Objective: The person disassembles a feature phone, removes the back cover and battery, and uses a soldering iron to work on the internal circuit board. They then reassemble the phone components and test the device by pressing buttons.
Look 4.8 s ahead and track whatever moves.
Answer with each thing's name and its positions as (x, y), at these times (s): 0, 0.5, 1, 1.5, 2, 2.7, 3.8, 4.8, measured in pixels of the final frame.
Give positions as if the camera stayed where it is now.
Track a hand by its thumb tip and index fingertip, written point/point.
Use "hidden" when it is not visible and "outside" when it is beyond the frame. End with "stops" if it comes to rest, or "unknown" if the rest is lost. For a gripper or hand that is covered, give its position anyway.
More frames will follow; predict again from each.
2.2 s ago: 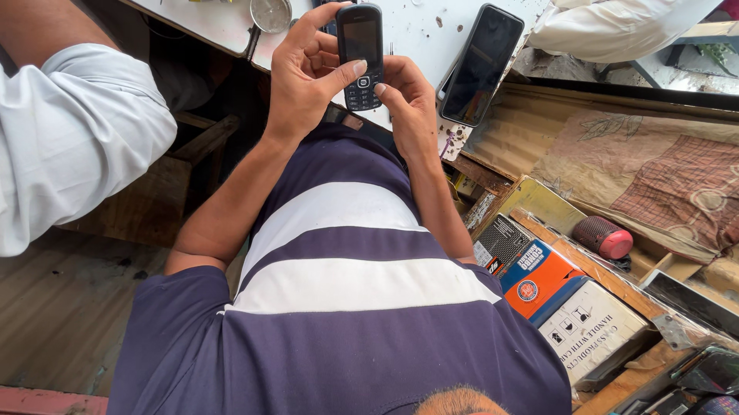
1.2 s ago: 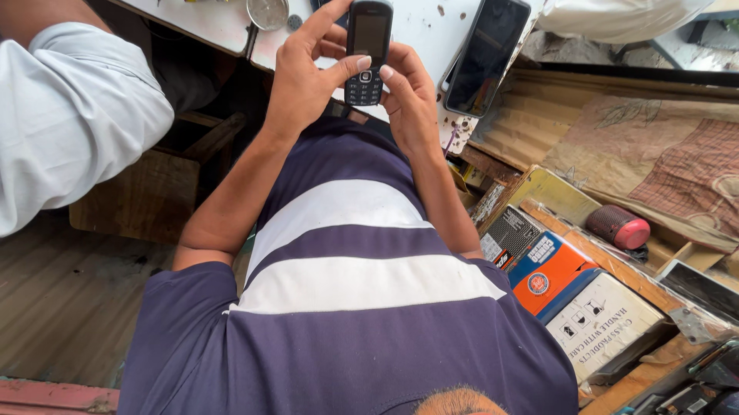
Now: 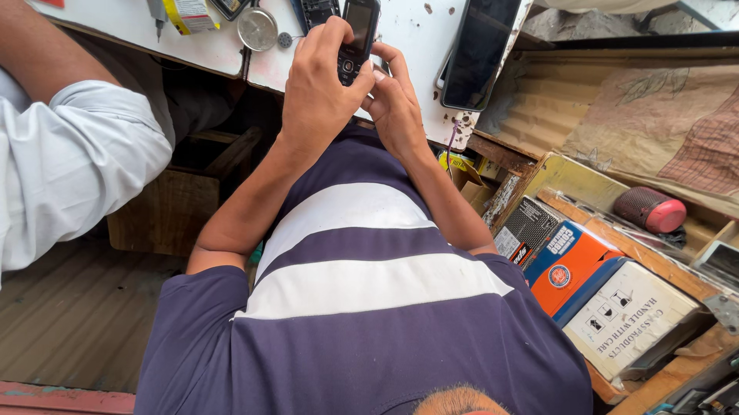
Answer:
black phone front cover with keypad: (353, 48) (328, 52) (353, 69) (334, 21) (316, 27) stops
phone circuit board with screen: (358, 25) (365, 56) (414, 48) (407, 47) (370, 42) (372, 61) (372, 59) (369, 80)
left hand: (369, 65)/(349, 43) (349, 50)/(328, 32) (359, 94)/(353, 68) (346, 28)/(326, 4) (362, 60)/(360, 11) (353, 61)/(367, 29) (362, 71)/(369, 27) (361, 87)/(379, 51)
right hand: (379, 75)/(370, 46) (386, 73)/(380, 36) (434, 68)/(430, 31) (427, 69)/(423, 31) (377, 86)/(381, 40) (378, 71)/(382, 36) (367, 100)/(384, 36) (354, 130)/(373, 48)

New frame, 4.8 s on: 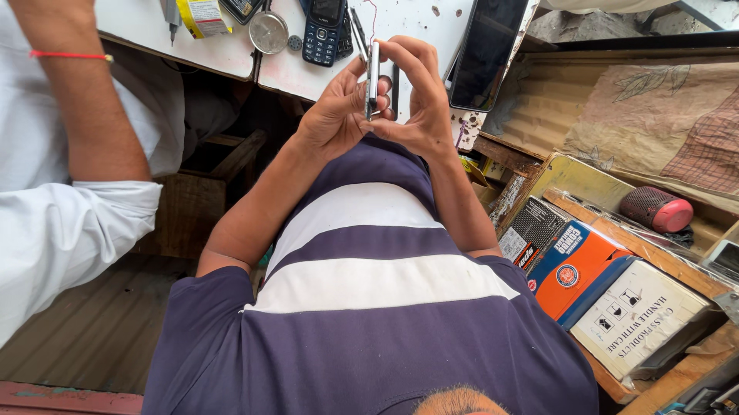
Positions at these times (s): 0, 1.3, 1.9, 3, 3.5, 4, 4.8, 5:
phone circuit board with screen: (373, 80) (376, 69) (381, 74) (387, 77) (390, 73) (392, 72) (369, 53) (375, 56)
left hand: (365, 86)/(383, 50) (380, 89)/(366, 51) (386, 92)/(378, 52) (389, 97)/(381, 70) (391, 97)/(385, 63) (393, 96)/(388, 57) (376, 76)/(369, 37) (378, 80)/(374, 41)
right hand: (358, 129)/(377, 47) (392, 83)/(391, 76) (399, 89)/(397, 81) (401, 94)/(401, 86) (403, 94)/(402, 89) (404, 94)/(403, 86) (399, 93)/(386, 87) (397, 95)/(383, 91)

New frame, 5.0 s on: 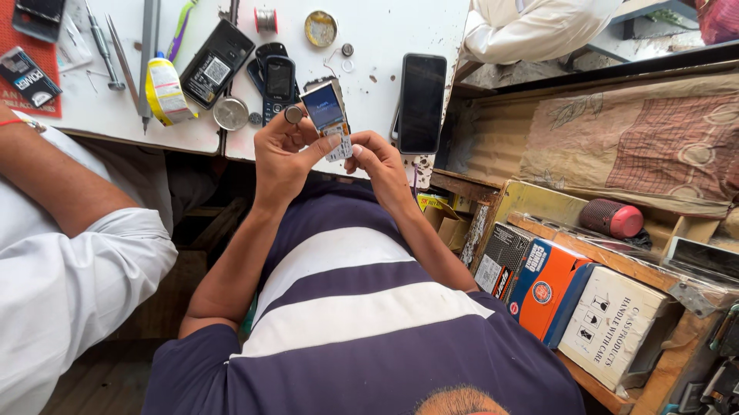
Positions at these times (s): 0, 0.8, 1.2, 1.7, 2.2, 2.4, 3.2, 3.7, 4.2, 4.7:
phone circuit board with screen: (329, 120) (320, 114) (319, 117) (312, 113) (312, 115) (313, 113) (315, 119) (313, 119) (316, 121) (328, 160)
left hand: (335, 138)/(326, 109) (327, 134)/(318, 102) (326, 136)/(316, 107) (320, 134)/(310, 104) (320, 131)/(309, 106) (321, 133)/(309, 109) (324, 137)/(311, 129) (321, 139)/(311, 125) (326, 140)/(315, 124) (331, 170)/(320, 147)
right hand: (356, 148)/(344, 146) (351, 155)/(340, 153) (348, 155)/(338, 153) (348, 154)/(338, 153) (346, 150)/(335, 150) (347, 150)/(337, 148) (347, 150)/(336, 150) (348, 149)/(337, 146) (352, 144)/(341, 142) (365, 135)/(353, 129)

